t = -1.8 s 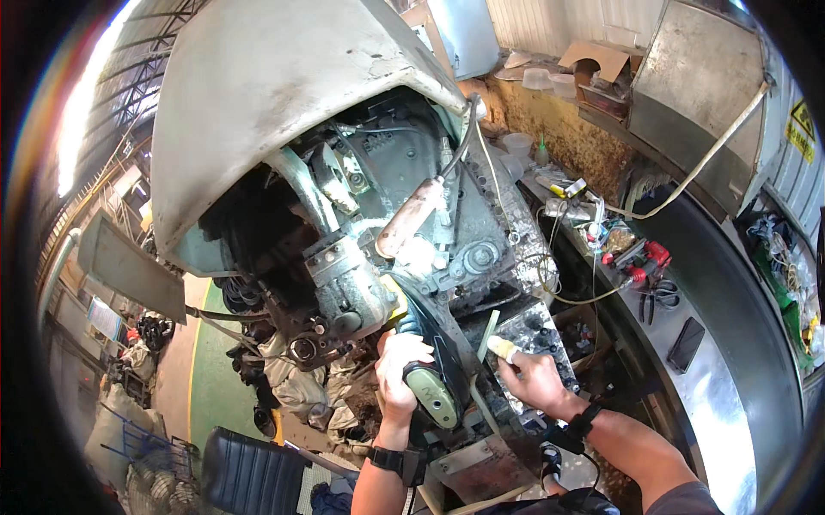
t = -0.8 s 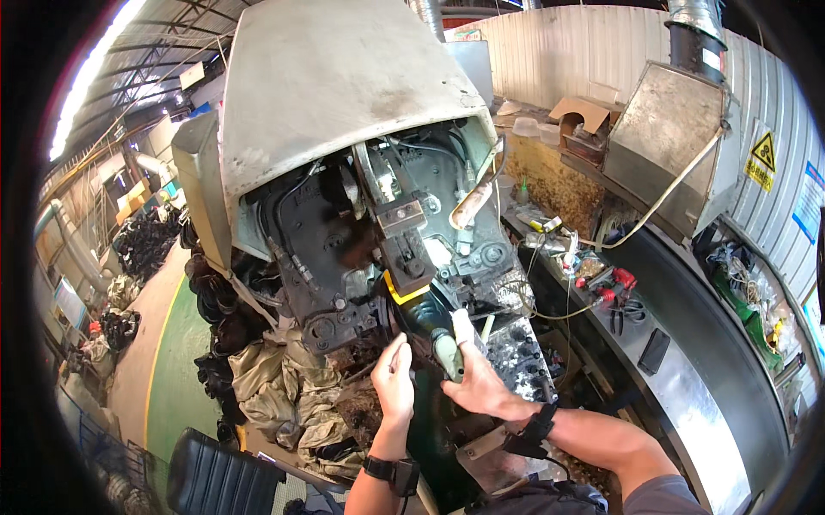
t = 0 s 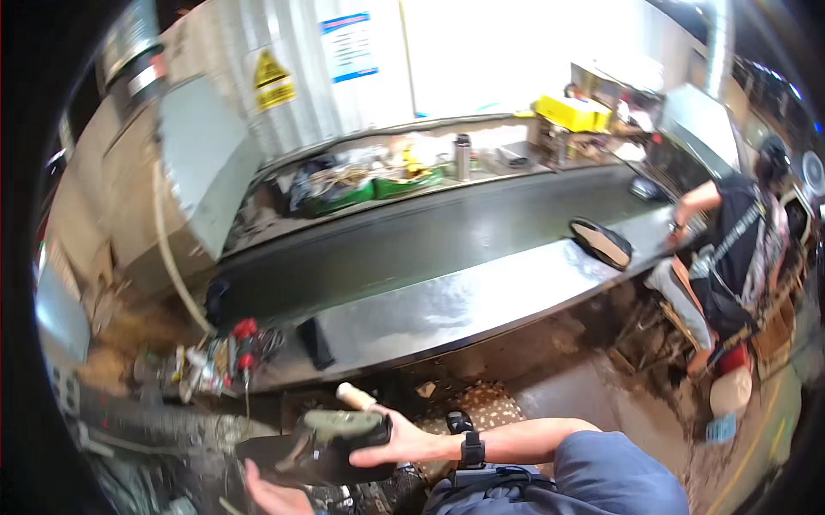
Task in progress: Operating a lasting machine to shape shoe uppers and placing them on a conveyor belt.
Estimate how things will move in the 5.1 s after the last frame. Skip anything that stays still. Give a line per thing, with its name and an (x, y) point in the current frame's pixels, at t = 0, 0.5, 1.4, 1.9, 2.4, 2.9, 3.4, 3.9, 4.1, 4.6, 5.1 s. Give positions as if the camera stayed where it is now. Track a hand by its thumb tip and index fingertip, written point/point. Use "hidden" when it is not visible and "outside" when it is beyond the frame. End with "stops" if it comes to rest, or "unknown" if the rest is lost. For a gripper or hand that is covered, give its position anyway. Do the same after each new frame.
black leather shoe on green last: (320, 451) (577, 265) (582, 251) stops
left hand: (253, 461)/(267, 443) (379, 394)/(374, 389) (389, 363)/(387, 339) (377, 374)/(380, 353) (371, 378)/(380, 333) (372, 374)/(386, 328) stops
right hand: (363, 459)/(349, 408) (591, 269)/(614, 283) (475, 344)/(471, 331) (463, 317)/(470, 317) (462, 318)/(465, 318) (461, 318)/(465, 318) (465, 325)/(465, 320) stops

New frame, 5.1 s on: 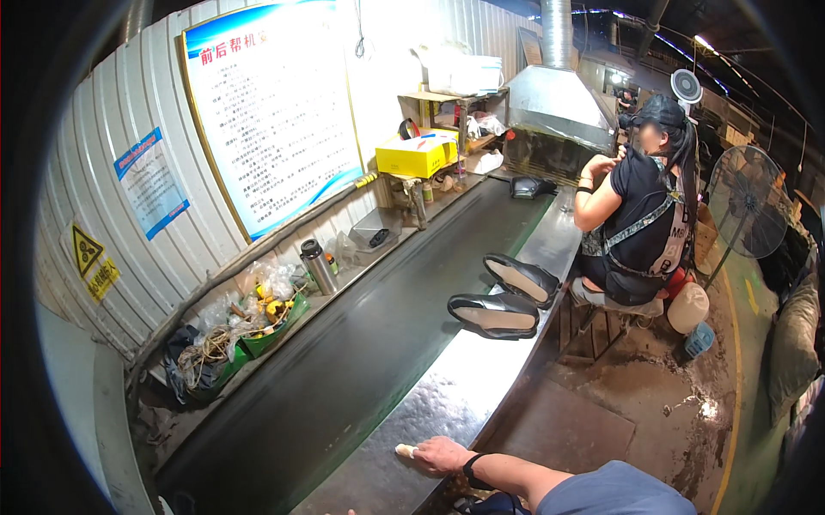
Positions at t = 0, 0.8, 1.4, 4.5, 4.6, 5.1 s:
black leather shoe upper: hidden outside outside (273, 475) (272, 474) (296, 460)
left hand: outside/(351, 510) outside/(354, 514) outside/(364, 502) (206, 497)/(191, 492) (218, 505)/(202, 500) outside
right hand: (422, 462)/(418, 455) (432, 464)/(423, 455) (435, 448)/(441, 448) (311, 470)/(330, 441) (316, 464)/(336, 441) (350, 453)/(354, 432)

